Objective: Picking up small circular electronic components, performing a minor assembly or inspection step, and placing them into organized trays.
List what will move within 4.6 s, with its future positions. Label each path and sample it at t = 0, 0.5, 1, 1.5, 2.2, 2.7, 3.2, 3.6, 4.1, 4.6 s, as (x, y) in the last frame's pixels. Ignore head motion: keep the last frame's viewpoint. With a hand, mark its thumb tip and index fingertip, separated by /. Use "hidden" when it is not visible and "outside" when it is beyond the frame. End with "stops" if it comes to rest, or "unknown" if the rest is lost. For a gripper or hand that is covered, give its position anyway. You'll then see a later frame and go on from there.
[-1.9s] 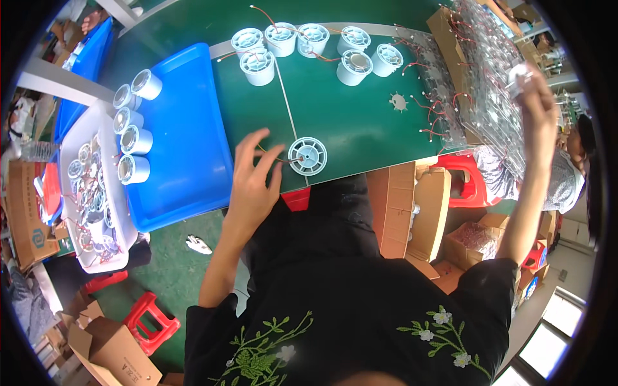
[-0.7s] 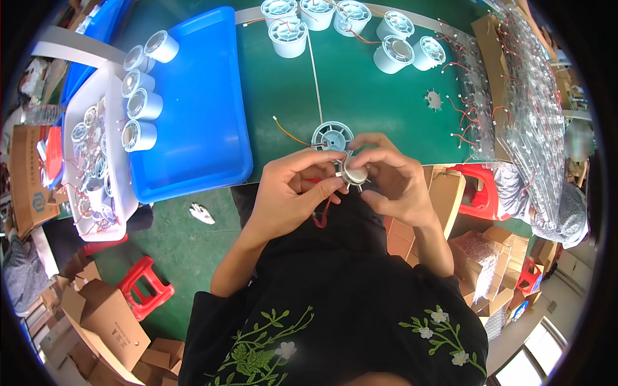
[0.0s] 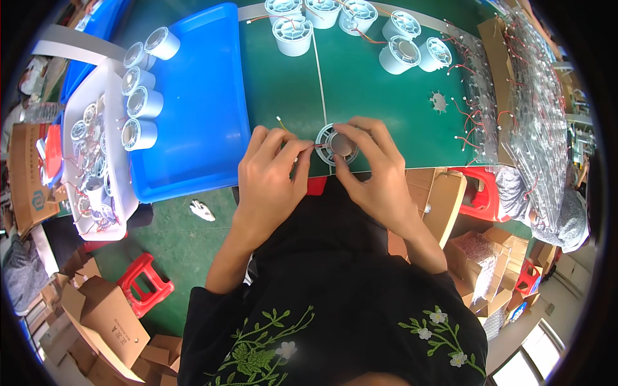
pale blue cylindrical housing: (336, 145) (332, 144) (332, 145) (326, 147) (333, 151) (301, 157) (149, 159) (144, 161) stops
pale blue cylindrical housing: (293, 36) (293, 36) (293, 36) (293, 36) (293, 36) (293, 36) (293, 36) (293, 36) (310, 79) (345, 159)
round metal module with red wire: (341, 145) (336, 144) (333, 144) (326, 146) (331, 150) (298, 157) (140, 162) stops
left hand: (304, 148)/(309, 143) (301, 152)/(304, 145) (303, 149)/(303, 124) (331, 148)/(323, 121) (344, 153)/(328, 122) (307, 166)/(267, 127) (160, 168)/(131, 151) (198, 89)/(177, 62) (316, 90)/(316, 65) (320, 146)/(333, 137)
right hand: (341, 157)/(338, 129) (339, 156)/(333, 132) (337, 139)/(333, 117) (329, 143)/(326, 131) (333, 147)/(334, 139) (359, 118)/(345, 116) (367, 116)/(352, 112) (360, 126)/(351, 120) (541, 184)/(545, 178) (547, 99)/(554, 101)

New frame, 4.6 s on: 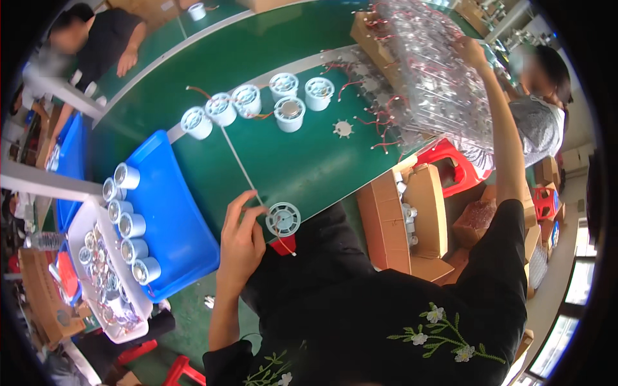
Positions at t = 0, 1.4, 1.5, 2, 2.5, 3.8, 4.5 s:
pale blue cylindrical housing: (283, 219) (290, 213) (291, 211) (291, 204) (278, 206) (281, 205) (283, 208)
round metal module with red wire: hidden (315, 203) (311, 199) (304, 193) (304, 219) (283, 204) (284, 207)
left hand: (261, 218)/(265, 208) (265, 213)/(264, 212) (264, 212)/(261, 214) (266, 220)/(261, 221) (259, 227)/(262, 219) (264, 217)/(265, 211) (267, 217)/(268, 213)
right hand: (448, 44)/(456, 39) (307, 225)/(283, 196) (308, 225)/(279, 199) (310, 216)/(278, 184) (301, 219)/(293, 205) (292, 215)/(277, 196) (293, 211)/(279, 197)

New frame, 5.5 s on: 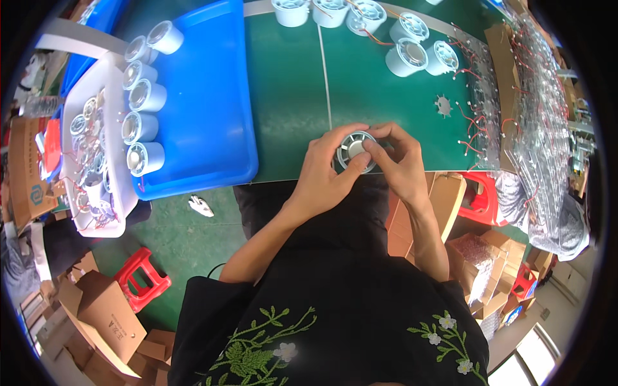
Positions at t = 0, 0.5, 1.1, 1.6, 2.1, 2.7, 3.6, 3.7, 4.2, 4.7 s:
pale blue cylindrical housing: (356, 152) (223, 78) (169, 59) stops
pale blue cylindrical housing: hidden outside outside outside outside (341, 117) (327, 121) (325, 122) (328, 121) (343, 147)
round metal module with red wire: (356, 150) (223, 75) (163, 56) stops
round metal module with red wire: hidden hidden hidden hidden hidden (563, 123) hidden hidden (560, 200) (508, 201)
left hand: (368, 163)/(363, 131) (244, 92)/(216, 59) (175, 64)/(156, 45) outside outside (331, 136)/(355, 103) (295, 137)/(304, 117) (293, 136)/(302, 119) (301, 130)/(303, 125) (318, 146)/(321, 142)
right hand: (365, 145)/(365, 138) (368, 138)/(366, 133) (359, 143)/(358, 141) (400, 177)/(401, 173) (573, 180)/(572, 177) (559, 116)/(567, 120) unknown

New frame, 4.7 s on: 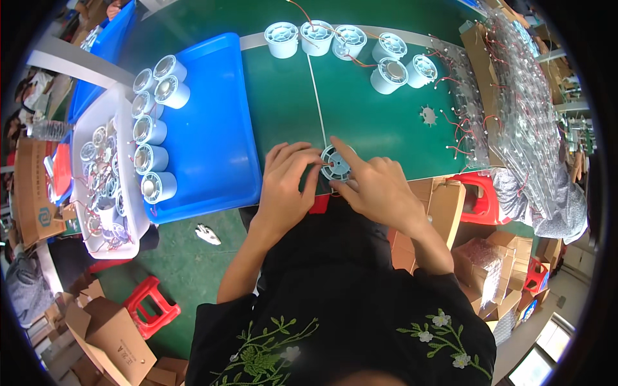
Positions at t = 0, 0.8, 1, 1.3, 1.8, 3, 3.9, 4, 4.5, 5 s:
round metal module with red wire: (497, 189) (377, 209) (378, 214) (368, 201) (342, 187) (345, 164) stops
left hand: (315, 164)/(318, 160) (306, 167)/(306, 156) (312, 180)/(306, 159) (348, 214)/(356, 187) (338, 186)/(329, 149) (311, 167)/(313, 163) (312, 165)/(312, 164) (315, 165)/(316, 162) (312, 172)/(317, 162) (341, 187)/(335, 148)
right hand: (340, 185)/(337, 142) (370, 218)/(358, 194) (370, 223)/(365, 209) (361, 211)/(360, 209) (358, 196)/(348, 187) (343, 176)/(341, 151) (341, 175)/(336, 151) (343, 174)/(338, 150) (344, 177)/(338, 152) (346, 180)/(339, 153)

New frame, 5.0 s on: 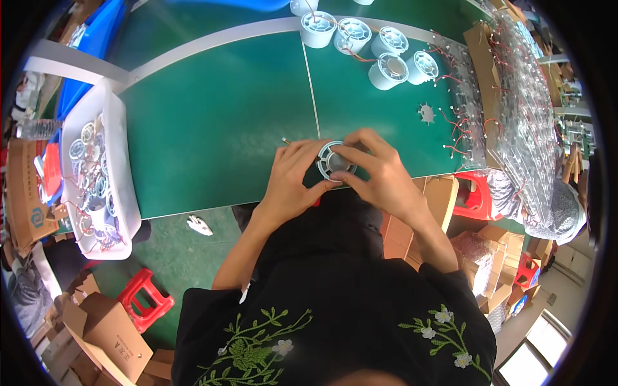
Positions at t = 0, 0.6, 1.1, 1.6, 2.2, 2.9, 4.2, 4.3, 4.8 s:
pale blue cylindrical housing: (337, 161) (338, 162) (338, 162) (340, 163) (337, 164) (329, 165) (160, 64) stops
pale blue cylindrical housing: (318, 30) (318, 30) (318, 30) (318, 30) (318, 30) (318, 30) (318, 30) (318, 30) (330, 53)
round metal module with red wire: (339, 162) (340, 162) (339, 162) (340, 162) (337, 164) (340, 161) (154, 60) stops
blue plastic tray: (246, 4) (246, 4) (246, 4) (246, 4) (246, 4) (203, 116) (198, 119) (191, 122) (191, 122)
left hand: (336, 185)/(332, 145) (335, 183)/(331, 145) (346, 177)/(335, 143) (351, 171)/(342, 139) (352, 174)/(341, 138) (220, 179)/(205, 153) (250, 135)/(239, 96) (247, 124)/(238, 85) (316, 67)/(314, 32)
right hand: (342, 179)/(336, 151) (345, 174)/(336, 148) (341, 158)/(338, 148) (343, 156)/(344, 151) (341, 159)/(344, 153) (327, 186)/(322, 133) (549, 169)/(552, 162) (557, 152)/(560, 148) (553, 119)/(558, 121)

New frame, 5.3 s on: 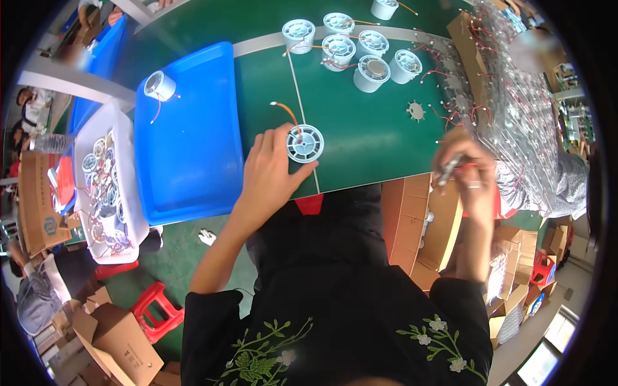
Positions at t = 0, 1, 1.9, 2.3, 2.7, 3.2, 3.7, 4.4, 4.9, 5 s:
pale blue cylindrical housing: (304, 144) (330, 170) (322, 160) (322, 160) (327, 169) (330, 172) (331, 172) (332, 171) (321, 170) (277, 149)
round metal module with red wire: (450, 169) (354, 156) (333, 172) (337, 166) (332, 168) (335, 172) (334, 172) (334, 171) (324, 168) (279, 147)
left hand: (306, 163)/(289, 123) (296, 168)/(296, 159) (327, 179)/(328, 173) (309, 166)/(313, 162) (301, 166)/(302, 162) (306, 170)/(306, 166) (307, 172)/(307, 169) (334, 175)/(330, 154) (331, 179)/(315, 146) (289, 157)/(266, 126)
right hand: (463, 156)/(448, 156) (350, 191)/(331, 133) (344, 193)/(345, 173) (337, 180)/(333, 151) (333, 183)/(325, 157) (335, 187)/(330, 162) (339, 182)/(328, 161) (336, 169)/(332, 158) (335, 156)/(331, 141) (338, 147)/(334, 132)

